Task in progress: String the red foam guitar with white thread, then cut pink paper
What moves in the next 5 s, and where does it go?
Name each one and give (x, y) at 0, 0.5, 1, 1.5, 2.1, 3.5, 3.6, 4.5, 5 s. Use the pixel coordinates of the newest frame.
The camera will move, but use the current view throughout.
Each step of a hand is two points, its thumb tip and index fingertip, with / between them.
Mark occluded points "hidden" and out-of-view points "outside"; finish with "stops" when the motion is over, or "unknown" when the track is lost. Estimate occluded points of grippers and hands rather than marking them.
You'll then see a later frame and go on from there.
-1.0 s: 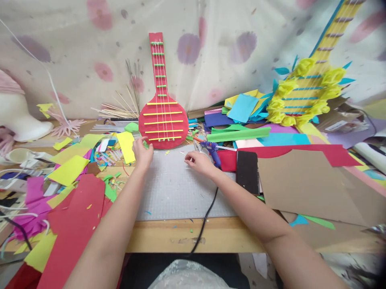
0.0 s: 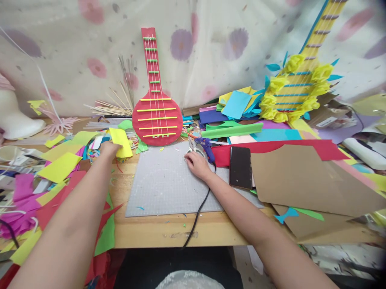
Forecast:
yellow paper rectangle: (121, 142) (89, 129) (150, 152) (142, 159) (113, 141) stops
long red paper strip: (280, 147) (280, 147) (280, 147) (280, 147) (280, 147) hidden hidden (169, 128) (155, 134)
left hand: (121, 144)/(117, 143) (94, 136)/(92, 129) (146, 156)/(147, 146) (133, 162)/(137, 157) (115, 149)/(105, 137) (147, 155)/(146, 145) (147, 155)/(146, 145) (172, 146)/(162, 133) (149, 131)/(148, 129)
right hand: (188, 160)/(184, 159) (188, 160)/(184, 159) (175, 155)/(174, 154) (164, 154)/(164, 153) (210, 122)/(211, 119) unknown

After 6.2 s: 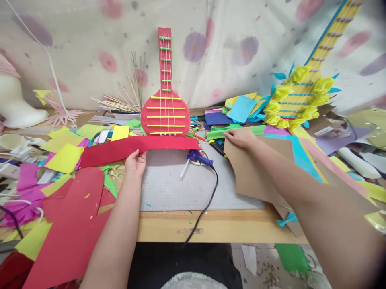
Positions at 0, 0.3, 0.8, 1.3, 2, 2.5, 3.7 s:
long red paper strip: (139, 146) (140, 141) (144, 141) (141, 143) (141, 145) (141, 150) (181, 145)
blue hot glue gun: (198, 157) (198, 157) (198, 157) (198, 157) (196, 154) (212, 154) (213, 163)
brown cardboard sheet: (256, 170) (268, 151) (291, 158) stops
left hand: (139, 150)/(135, 146) (135, 150)/(131, 145) (134, 148)/(132, 144) (134, 147)/(132, 143) (130, 145)/(130, 143) (133, 146)/(132, 143) (155, 103)/(141, 90)
right hand: (224, 134)/(229, 138) (227, 133)/(231, 135) (225, 138)/(228, 130) (250, 138)/(248, 132) (197, 160)/(198, 152) (220, 161)/(214, 151) (172, 111)/(171, 105)

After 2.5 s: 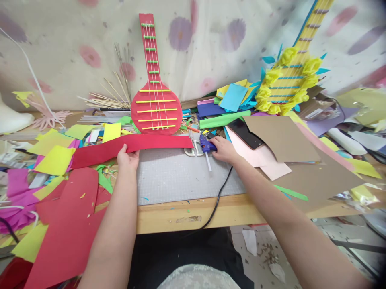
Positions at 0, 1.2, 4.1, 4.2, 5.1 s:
long red paper strip: (130, 144) (159, 128) (279, 132) stops
long pink paper strip: (258, 156) (258, 156) (232, 117) (221, 109) (157, 141)
left hand: (126, 143)/(125, 140) (140, 94)/(125, 82) (153, 150)/(146, 135) (166, 139)/(161, 128) (144, 159)/(145, 155)
right hand: (214, 151)/(208, 142) (158, 101)/(158, 96) (255, 99)/(252, 96) (240, 92)/(237, 91) (171, 134)/(172, 133)

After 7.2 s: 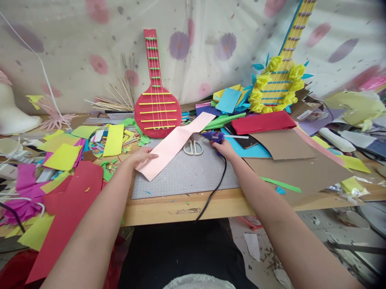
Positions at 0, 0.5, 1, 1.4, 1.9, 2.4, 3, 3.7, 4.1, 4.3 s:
long pink paper strip: (175, 143) (175, 142) (174, 142) (173, 143) (172, 145) (173, 144) (174, 143) (154, 155) (146, 160) (146, 160)
white-handled scissors: (193, 146) (193, 146) (193, 146) (193, 146) (191, 148) (206, 159) (200, 159) (198, 149) (202, 147) (201, 148)
right hand: (213, 144)/(210, 143) (217, 141)/(216, 139) (217, 141)/(216, 140) (217, 145)/(221, 141) (189, 148)/(195, 141) (208, 164)/(212, 161) (197, 157)/(200, 169) (189, 145)/(195, 152) (194, 142)/(197, 150) (194, 145)/(197, 151)

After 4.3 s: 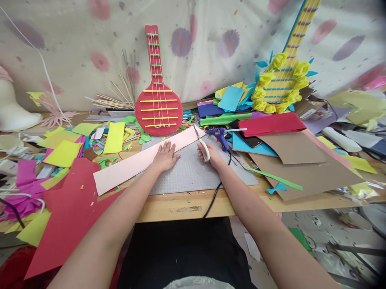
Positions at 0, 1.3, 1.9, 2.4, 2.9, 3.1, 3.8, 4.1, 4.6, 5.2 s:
long pink paper strip: (147, 158) (167, 149) (164, 149) (174, 123) stops
white-handled scissors: (203, 146) (202, 146) (201, 124) (210, 105) (206, 102) (200, 119) (187, 145) stops
left hand: (179, 156)/(174, 145) (161, 151)/(158, 146) (173, 127)/(169, 124) (152, 139)/(151, 137) (154, 144)/(153, 141) (151, 144)/(150, 140) (153, 145)/(151, 142) stops
right hand: (195, 143)/(199, 150) (196, 144)/(199, 150) (185, 126)/(191, 128) (197, 105)/(202, 107) (194, 104)/(199, 105) (190, 120)/(197, 122) (180, 146)/(186, 151) (179, 145)/(184, 150) (180, 146)/(185, 151) (180, 147)/(188, 149)

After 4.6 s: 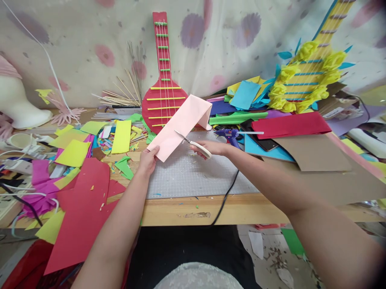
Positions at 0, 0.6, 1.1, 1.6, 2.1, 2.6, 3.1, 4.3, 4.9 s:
long pink paper strip: (183, 123) (183, 123) (183, 123) (187, 124) (187, 123) (187, 122) (187, 122) (193, 131) (186, 133)
small pink paper piece: hidden hidden hidden hidden hidden hidden hidden (147, 136) (154, 151)
white-handled scissors: (195, 145) (195, 145) (196, 144) (193, 141) (192, 142) (190, 139) (187, 138) (188, 152) (191, 154)
left hand: (160, 147)/(158, 143) (160, 147)/(158, 143) (161, 147)/(159, 143) (164, 148)/(162, 144) (164, 148)/(162, 144) (164, 148)/(162, 144) (164, 148)/(162, 144) (140, 141)/(139, 134) (147, 152)/(149, 147)
right hand: (188, 148)/(193, 153) (189, 149)/(196, 151) (190, 148)/(197, 151) (187, 147)/(193, 149) (186, 145)/(194, 148) (183, 141)/(191, 146) (179, 138)/(188, 144) (191, 157)/(193, 153) (186, 130)/(184, 122)

